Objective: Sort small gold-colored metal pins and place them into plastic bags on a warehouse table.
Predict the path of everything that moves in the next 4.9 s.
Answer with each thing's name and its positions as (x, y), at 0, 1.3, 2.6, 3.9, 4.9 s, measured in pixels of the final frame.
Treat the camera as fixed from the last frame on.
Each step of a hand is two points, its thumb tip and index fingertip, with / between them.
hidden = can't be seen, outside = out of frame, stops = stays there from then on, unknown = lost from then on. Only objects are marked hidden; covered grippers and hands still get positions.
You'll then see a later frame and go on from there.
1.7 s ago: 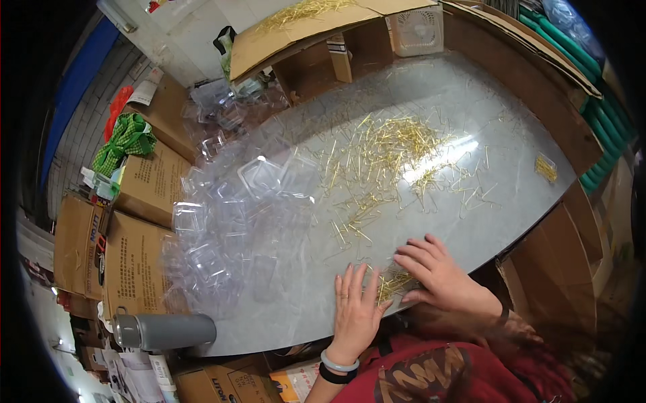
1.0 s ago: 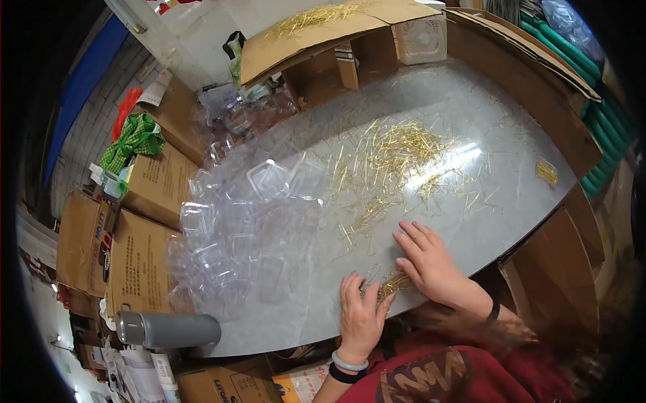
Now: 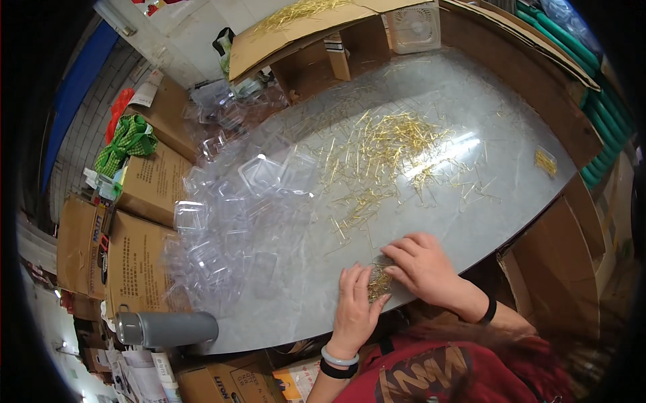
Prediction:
left hand: (386, 295)/(369, 268) (388, 292)/(373, 264) (372, 295)/(348, 256) (366, 304)/(356, 274) (386, 300)/(362, 264)
right hand: (388, 273)/(382, 251) (403, 282)/(388, 266) (388, 285)/(378, 268) (409, 310)/(402, 305) (404, 308)/(385, 279)

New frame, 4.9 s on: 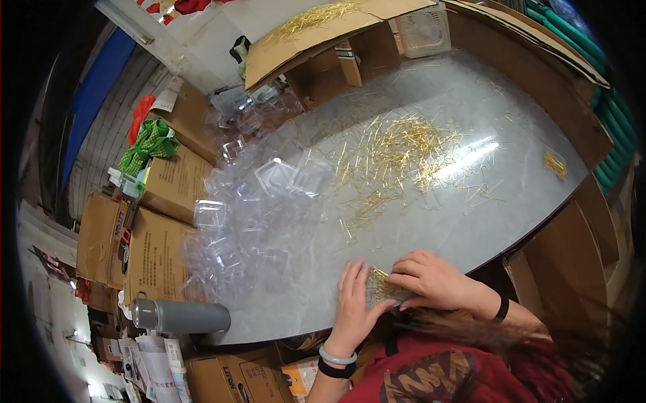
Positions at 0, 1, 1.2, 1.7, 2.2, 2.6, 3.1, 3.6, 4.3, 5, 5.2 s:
bunch of gold pins: (382, 285) (396, 277) (395, 279) (397, 279) (389, 280) (373, 281) (379, 280) (384, 284) (370, 286) (374, 281) (377, 282)
left hand: (389, 300)/(367, 264) (390, 290)/(381, 262) (395, 291)/(386, 262) (402, 290)/(392, 259) (396, 287)/(380, 257) (362, 297)/(346, 262) (382, 290)/(367, 262) (381, 301)/(369, 270) (385, 303)/(366, 266) (375, 291)/(360, 261) (375, 296)/(361, 265)
right hand: (407, 308)/(388, 278) (407, 294)/(399, 256) (401, 301)/(384, 261) (411, 278)/(401, 265) (400, 297)/(382, 256) (397, 286)/(385, 270) (391, 296)/(385, 267) (402, 295)/(386, 267) (397, 292)/(377, 275) (397, 288)/(379, 267) (399, 286)/(382, 268)

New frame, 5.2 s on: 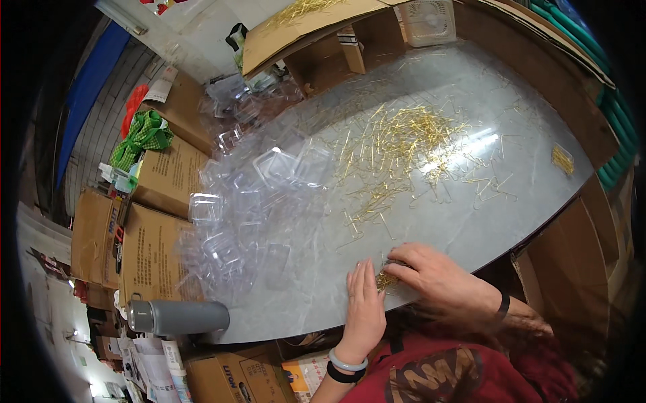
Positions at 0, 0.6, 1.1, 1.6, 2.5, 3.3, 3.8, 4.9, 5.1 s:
bunch of gold pins: (385, 279) (391, 280) (396, 275) (393, 279) (390, 278) (387, 281) (390, 283) (387, 292) (385, 341)
small clear plastic box: (275, 265) (275, 265) (275, 265) (275, 265) (275, 265) (275, 265) (277, 269) (385, 334) (380, 340)
left hand: (381, 292)/(368, 261) (390, 299)/(366, 261) (395, 288)/(385, 258) (392, 288)/(381, 258) (389, 286)/(379, 257) (319, 295)/(299, 270) (294, 280)/(268, 253) (365, 330)/(389, 320) (366, 329)/(388, 323)
right hand: (407, 283)/(390, 264) (416, 288)/(393, 256) (398, 303)/(394, 250) (397, 298)/(391, 264) (405, 290)/(387, 258) (411, 283)/(393, 266) (411, 286)/(390, 267) (408, 290)/(387, 277) (403, 335)/(380, 326)

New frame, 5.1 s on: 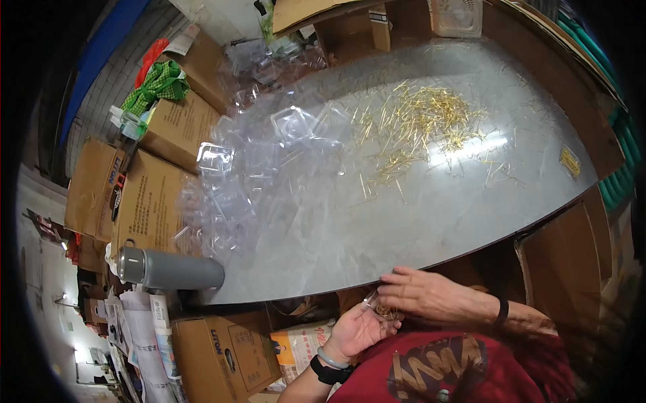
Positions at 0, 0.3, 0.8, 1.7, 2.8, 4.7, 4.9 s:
bunch of gold pins: (387, 310) (382, 322) (396, 253) (404, 245) (404, 250) (360, 244) (330, 239)
small clear plastic box: (384, 307) (383, 318) (394, 254) (405, 247) (403, 252) (359, 246) (328, 241)
bunch of gold pins: (390, 168) (390, 168) (390, 168) (390, 168) (390, 168) (386, 171) (389, 198)
left hand: (365, 299)/(389, 294) (358, 300)/(391, 298) (379, 248)/(358, 228) (405, 267)/(388, 237) (405, 270)/(390, 239) (374, 264)/(344, 230) (349, 257)/(317, 230)
right hand: (405, 307)/(383, 294) (400, 323)/(382, 314) (406, 260)/(397, 229) (412, 277)/(416, 231) (416, 255)/(420, 249) (392, 184)/(389, 154) (395, 218)/(390, 183)

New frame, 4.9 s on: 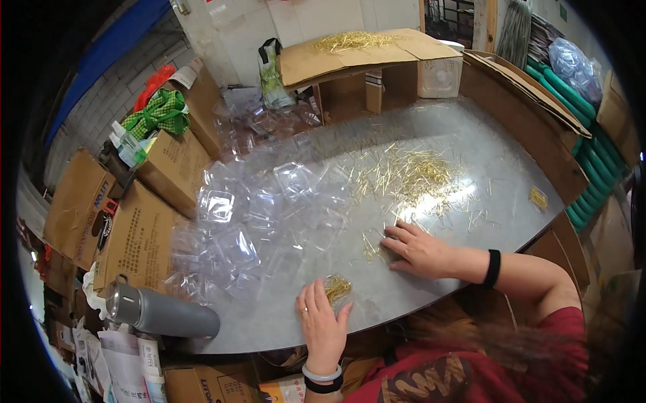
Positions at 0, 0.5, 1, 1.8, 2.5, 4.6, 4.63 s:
bunch of gold pins: (384, 250) (395, 266) (394, 273) (393, 285) (406, 283) (410, 287) (411, 288)
left hand: (349, 306)/(319, 282) (373, 315)/(355, 294) (399, 304)/(379, 275) unknown
right hand: (390, 267)/(383, 237) (401, 278)/(405, 243) (399, 278)/(398, 253) (400, 294)/(391, 270) (420, 294)/(413, 279) (409, 304)/(404, 268) (412, 306)/(406, 269)

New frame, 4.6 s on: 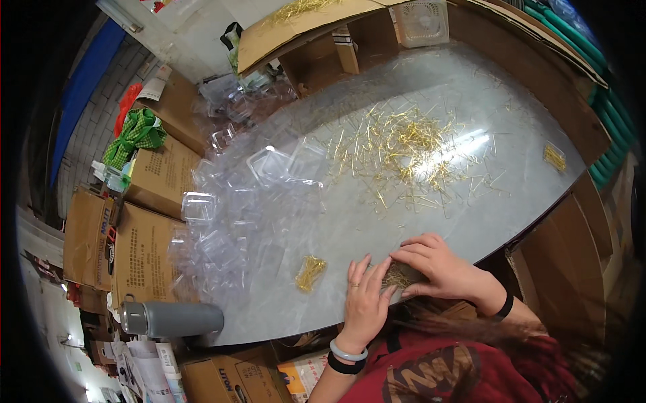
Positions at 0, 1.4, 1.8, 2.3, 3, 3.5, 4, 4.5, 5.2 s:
bunch of gold pins: (400, 274) (396, 269) (383, 275) (376, 278) (382, 275) (399, 268) (397, 274) (389, 275) (377, 278)
left hand: (391, 288)/(386, 259) (391, 285)/(382, 254) (389, 294)/(361, 251) (368, 295)/(349, 267) (379, 290)/(370, 261) (394, 286)/(384, 252) (388, 284)/(385, 263) (389, 285)/(385, 257) (314, 307)/(313, 303)
right hand: (403, 294)/(394, 253) (408, 276)/(398, 246) (405, 281)/(377, 246) (389, 290)/(378, 261) (394, 284)/(382, 266) (416, 273)/(399, 253) (408, 290)/(388, 254) (399, 287)/(388, 253) (400, 283)/(384, 262)

